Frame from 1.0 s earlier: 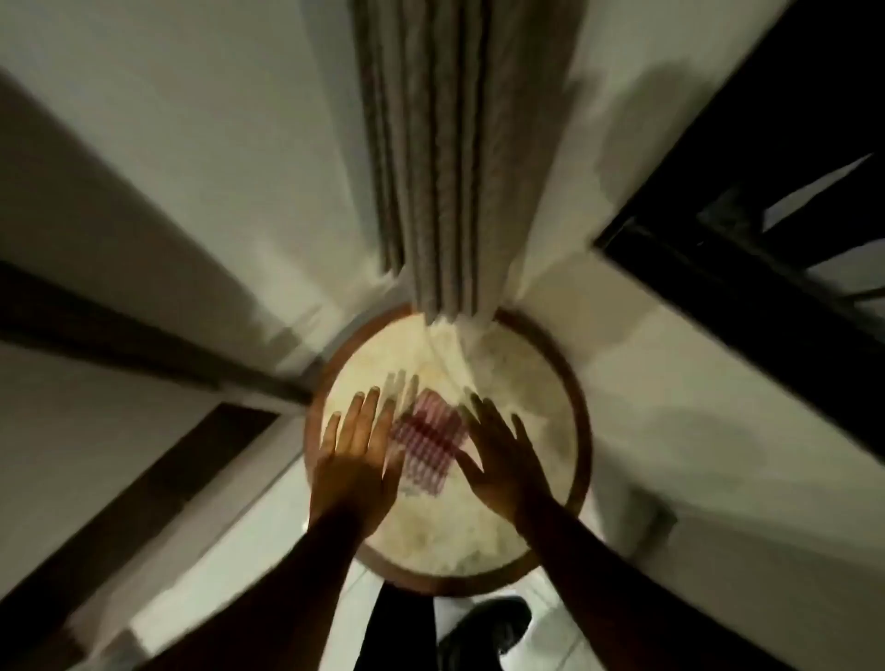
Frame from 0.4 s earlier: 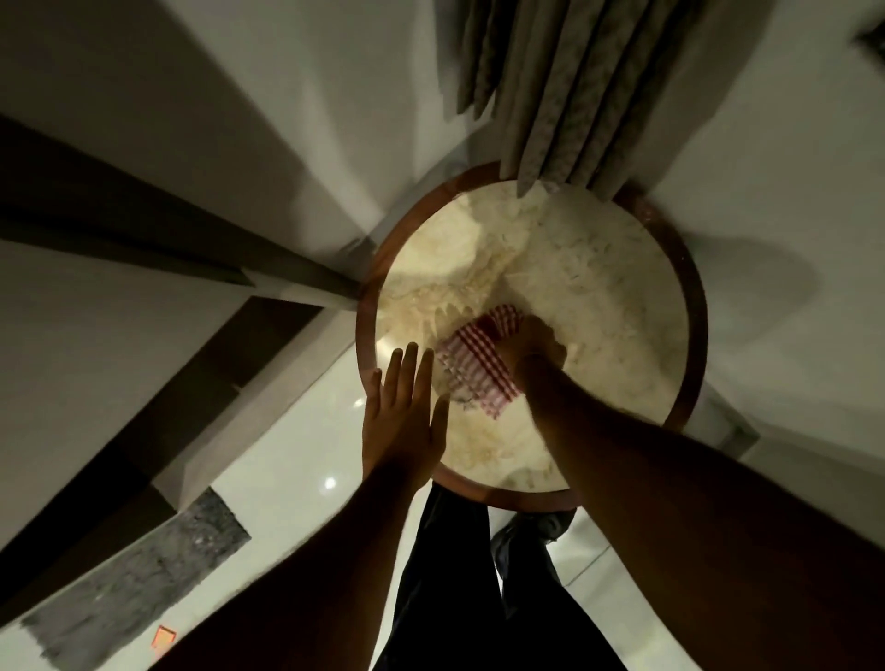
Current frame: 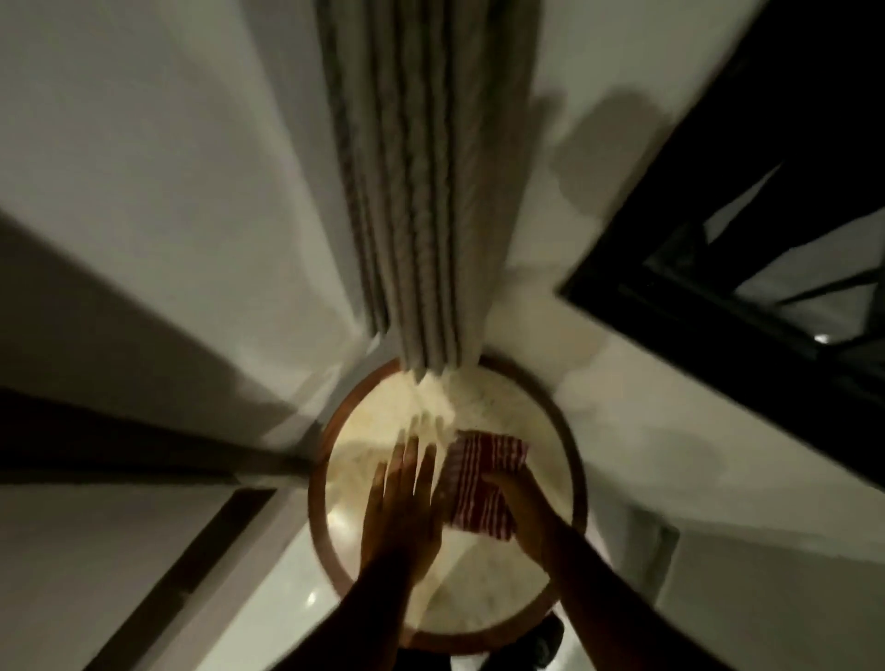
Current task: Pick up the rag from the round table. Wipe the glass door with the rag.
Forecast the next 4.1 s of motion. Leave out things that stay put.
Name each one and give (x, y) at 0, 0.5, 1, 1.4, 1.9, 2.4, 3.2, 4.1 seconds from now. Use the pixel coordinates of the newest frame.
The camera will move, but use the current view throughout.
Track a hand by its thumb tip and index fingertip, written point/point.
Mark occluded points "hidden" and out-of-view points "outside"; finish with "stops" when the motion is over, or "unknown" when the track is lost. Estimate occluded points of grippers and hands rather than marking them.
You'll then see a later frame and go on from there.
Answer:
red and white checkered rag: (484, 483) outside hidden hidden hidden hidden hidden hidden
left hand: (444, 492)/(431, 441) outside unknown
right hand: (482, 479)/(485, 460) outside unknown

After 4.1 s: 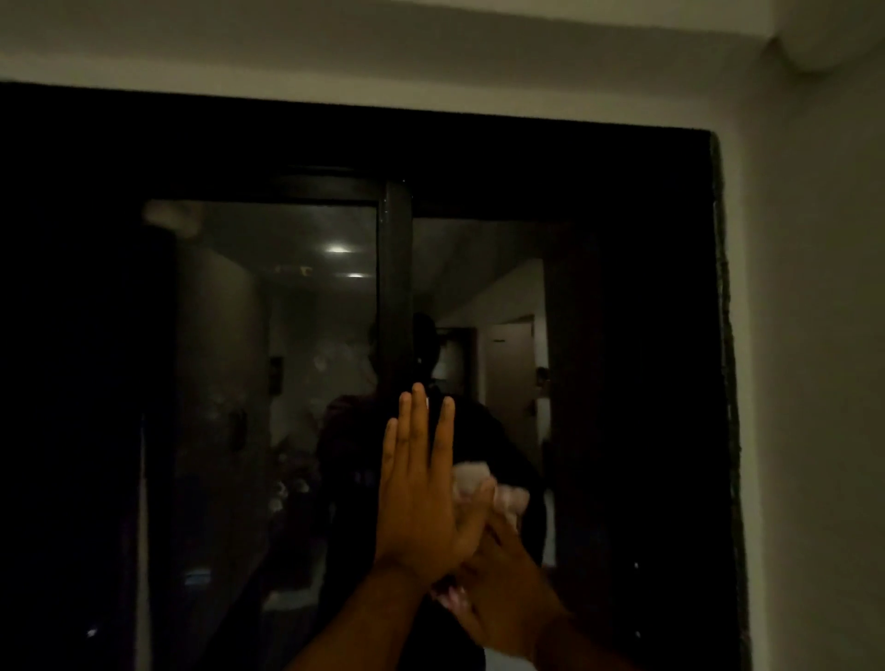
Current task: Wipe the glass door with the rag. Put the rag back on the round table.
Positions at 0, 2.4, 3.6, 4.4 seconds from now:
red and white checkered rag: (481, 519) (146, 569) (193, 556) hidden
left hand: (488, 470)/(444, 396) (37, 421)/outside (47, 420)/outside unknown
right hand: (435, 578)/(424, 517) (120, 642)/(62, 578) (180, 622)/(138, 566) unknown

